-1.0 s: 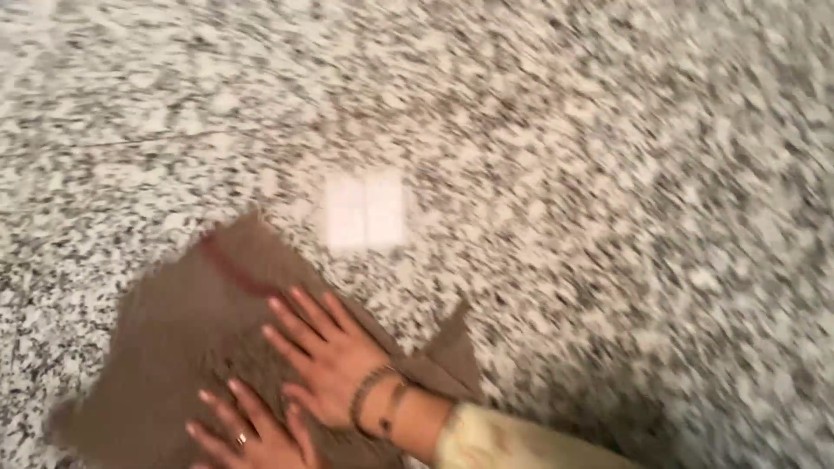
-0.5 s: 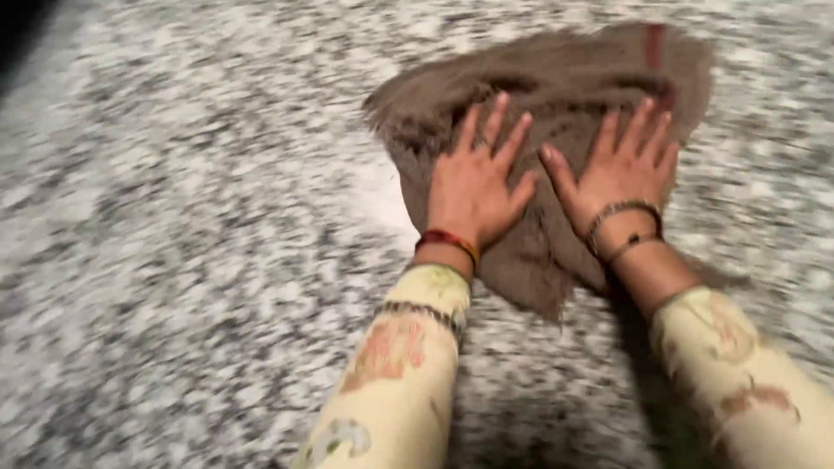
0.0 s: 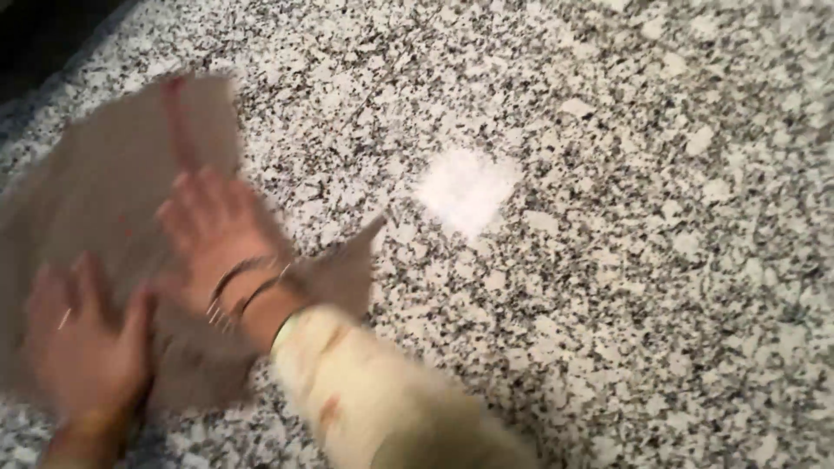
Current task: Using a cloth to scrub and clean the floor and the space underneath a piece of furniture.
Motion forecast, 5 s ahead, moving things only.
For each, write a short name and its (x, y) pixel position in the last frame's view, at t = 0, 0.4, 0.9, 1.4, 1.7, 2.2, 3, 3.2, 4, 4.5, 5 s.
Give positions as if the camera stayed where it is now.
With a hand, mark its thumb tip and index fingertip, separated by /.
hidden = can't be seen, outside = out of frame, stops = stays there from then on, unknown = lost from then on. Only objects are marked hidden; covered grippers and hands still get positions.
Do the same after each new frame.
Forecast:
brown cloth with red stripe: (143, 248) (342, 244) (257, 94) outside (217, 343) (818, 422) (309, 338) (458, 238) outside (346, 307) (535, 465)
left hand: (152, 295)/(89, 265) (358, 280)/(306, 220) (237, 100)/(208, 50) (34, 424)/outside (256, 343)/(182, 319) outside (373, 374)/(329, 324) (506, 273)/(472, 216) outside (370, 353)/(317, 297) outside/(556, 459)
right hand: (154, 283)/(172, 200) (372, 268)/(417, 177) (247, 104)/(297, 33) (17, 426)/(9, 361) (278, 352)/(272, 281) outside (363, 361)/(347, 291) (510, 256)/(549, 182) outside (373, 322)/(386, 248) outside/(628, 464)

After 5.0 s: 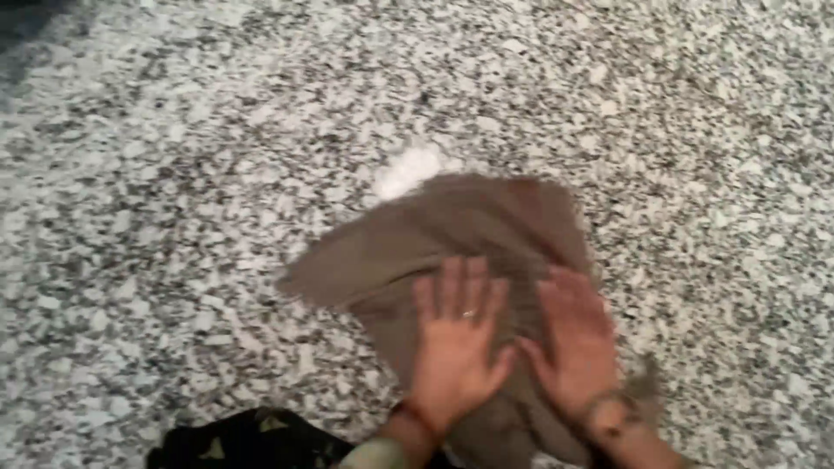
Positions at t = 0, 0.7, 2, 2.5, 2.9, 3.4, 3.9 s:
brown cloth with red stripe: (482, 293) (228, 78) (206, 363) outside outside (697, 441) outside
left hand: (510, 351)/(496, 280) (220, 99)/(194, 45) unknown
right hand: (521, 339)/(543, 281) (245, 108)/(281, 60) (197, 409)/(241, 350) outside outside outside outside

